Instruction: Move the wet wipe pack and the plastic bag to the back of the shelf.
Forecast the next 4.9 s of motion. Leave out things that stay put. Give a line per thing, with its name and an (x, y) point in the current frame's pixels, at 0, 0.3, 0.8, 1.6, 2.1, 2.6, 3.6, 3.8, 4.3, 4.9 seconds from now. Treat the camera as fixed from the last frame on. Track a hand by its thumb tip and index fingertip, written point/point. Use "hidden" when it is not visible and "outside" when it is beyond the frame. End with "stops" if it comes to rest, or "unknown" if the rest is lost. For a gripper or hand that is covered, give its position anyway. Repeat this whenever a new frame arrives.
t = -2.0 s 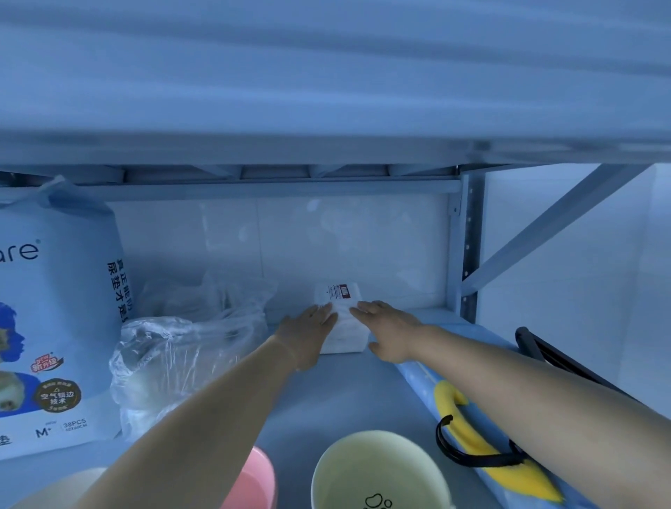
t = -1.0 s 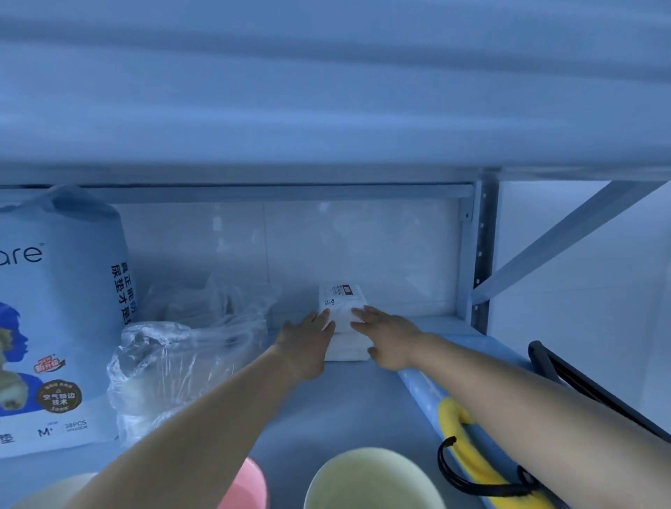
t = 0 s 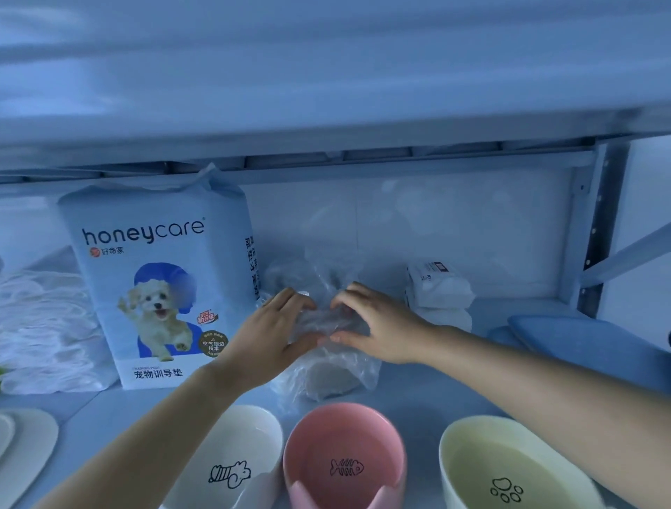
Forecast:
clear plastic bag with contents: (322, 341) (330, 341) (371, 327) (382, 312) (384, 310) (372, 300) stops
blue honeycare pet pad pack: (163, 283) (163, 283) (163, 283) (163, 283) (163, 283) (163, 283) (139, 290) (140, 285) (208, 275) (245, 268)
left hand: (328, 335)/(314, 313) (329, 330)/(323, 308) (372, 319)/(366, 293) (363, 346)/(370, 290) (369, 330)/(372, 277) (331, 345)/(332, 293) (88, 355)/(87, 305) (112, 363)/(93, 300) (175, 352)/(162, 289) (181, 366)/(219, 330)
right hand: (330, 335)/(333, 310) (337, 339)/(343, 318) (377, 326)/(384, 306) (395, 345)/(395, 277) (399, 338)/(394, 276) (380, 344)/(375, 282) (197, 333)/(231, 290) (197, 339)/(230, 285) (257, 323)/(288, 275) (321, 355)/(297, 323)

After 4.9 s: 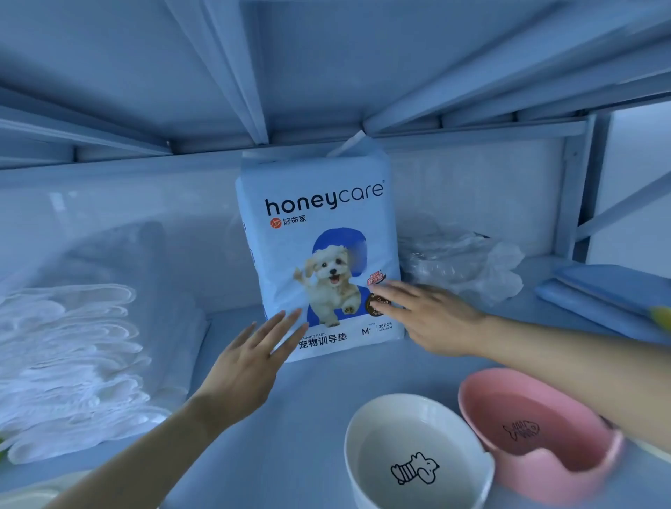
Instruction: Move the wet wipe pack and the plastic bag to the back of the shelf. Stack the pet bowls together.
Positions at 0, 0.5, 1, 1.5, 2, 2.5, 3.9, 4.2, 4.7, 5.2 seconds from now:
pink pet bowl: (537, 432) (537, 432) (537, 432) (537, 432) (537, 432) (537, 432) (491, 353) (489, 344) (482, 344) (480, 344)
cream pet bowl with paw print: (652, 446) (652, 446) (652, 446) (652, 446) (652, 446) (652, 446) (571, 349) (546, 334) stops
left hand: (255, 377)/(297, 327) (294, 338)/(320, 313) (294, 327)/(318, 304) (320, 338)/(331, 307) (378, 404)/(394, 401) (543, 425)/(569, 425) (519, 374)/(523, 352) (515, 364)/(514, 339) (511, 358)/(514, 334) (506, 366)/(504, 331)
right hand: (419, 333)/(382, 305) (397, 314)/(365, 290) (393, 311)/(358, 287) (375, 321)/(359, 297) (444, 400)/(425, 383) (640, 396)/(605, 384) (619, 371)/(580, 350) (580, 354)/(556, 332) (561, 358)/(554, 334) (572, 354)/(563, 337)

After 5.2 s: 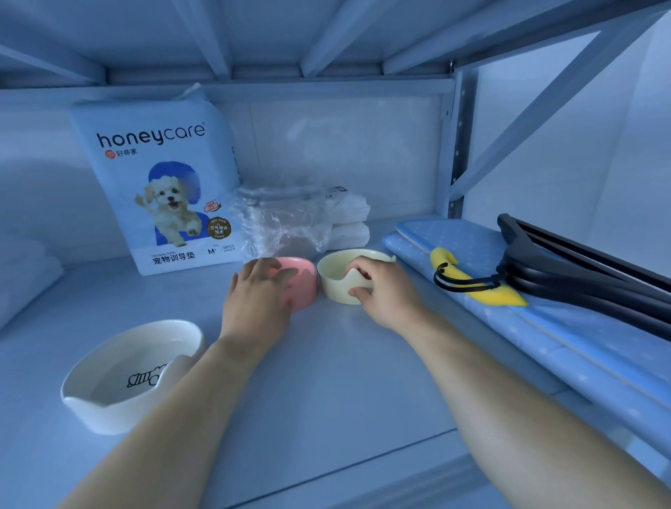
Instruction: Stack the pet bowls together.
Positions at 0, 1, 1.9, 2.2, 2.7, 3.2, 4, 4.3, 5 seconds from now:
left hand: (285, 297)/(293, 268) (290, 298)/(298, 281) (297, 306)/(303, 270) (241, 307)/(251, 274) (110, 354)/(116, 373) (61, 355)/(81, 373) outside outside outside
right hand: (350, 287)/(346, 273) (356, 287)/(355, 272) (343, 282)/(339, 263) (307, 287)/(304, 271) (174, 338)/(163, 336) (130, 338)/(123, 333) outside outside outside

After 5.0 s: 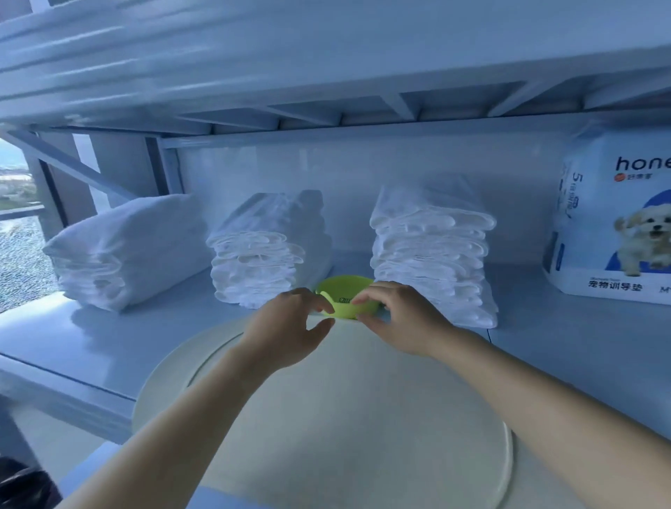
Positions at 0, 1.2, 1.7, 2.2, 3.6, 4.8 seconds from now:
lime green pet bowl: (347, 296) (340, 281) (386, 299) (557, 336) outside outside
left hand: (330, 317)/(335, 309) (324, 296)/(331, 281) (387, 325)/(400, 302) (585, 359)/(587, 333) outside outside
right hand: (357, 313)/(352, 302) (355, 293)/(353, 285) (411, 318)/(408, 309) (654, 369)/(649, 308) outside outside

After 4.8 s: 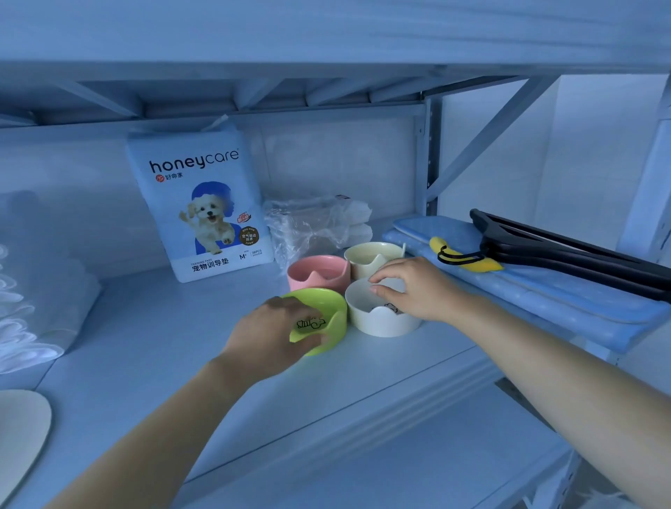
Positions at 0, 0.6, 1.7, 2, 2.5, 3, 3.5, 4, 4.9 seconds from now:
lime green pet bowl: (312, 321) (310, 327) (310, 327) (310, 327) (310, 327) (310, 327) (310, 327) (309, 321) (318, 238)
left hand: (327, 332)/(323, 314) (316, 276)/(319, 272) (383, 260)/(383, 255) (387, 254)/(389, 252) (383, 257)/(385, 254) (358, 252)/(358, 244) (310, 292)/(313, 288) (302, 336)/(298, 328) (310, 252)/(314, 236)
right hand: (370, 287)/(370, 284) (346, 266)/(341, 258) (399, 258)/(386, 249) (400, 256)/(392, 253) (400, 254)/(393, 251) (380, 254)/(373, 248) (338, 295)/(331, 286) (340, 325)/(323, 321) (346, 240)/(342, 235)

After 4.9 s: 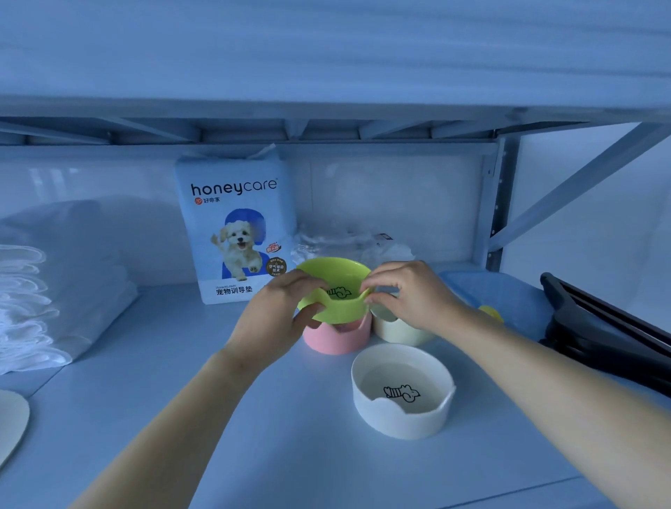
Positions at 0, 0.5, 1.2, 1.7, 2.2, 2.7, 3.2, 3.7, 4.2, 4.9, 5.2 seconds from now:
white pet bowl: (403, 390) (403, 390) (403, 390) (403, 390) (403, 390) (403, 390) (403, 390) (400, 391) (407, 377) (421, 268) (409, 277)
lime green pet bowl: (333, 290) (367, 283) (340, 292) (337, 307) (337, 307) (339, 305) stops
left hand: (318, 306)/(325, 288) (331, 330)/(336, 330) (324, 339)/(303, 291) (321, 338)/(317, 299) (327, 345)/(314, 300) (327, 343)/(317, 299) (341, 341)/(346, 312) (386, 368)/(391, 374) (382, 362)/(387, 372) (410, 276)/(412, 269) (402, 278)/(402, 271)
right hand: (364, 298)/(360, 291) (395, 292)/(392, 287) (371, 299)/(366, 298) (363, 311)/(355, 304) (366, 317)/(360, 295) (368, 316)/(362, 292) (397, 323)/(386, 305) (433, 410)/(426, 382) (437, 399)/(433, 392) (453, 280)/(452, 274) (436, 288)/(433, 279)

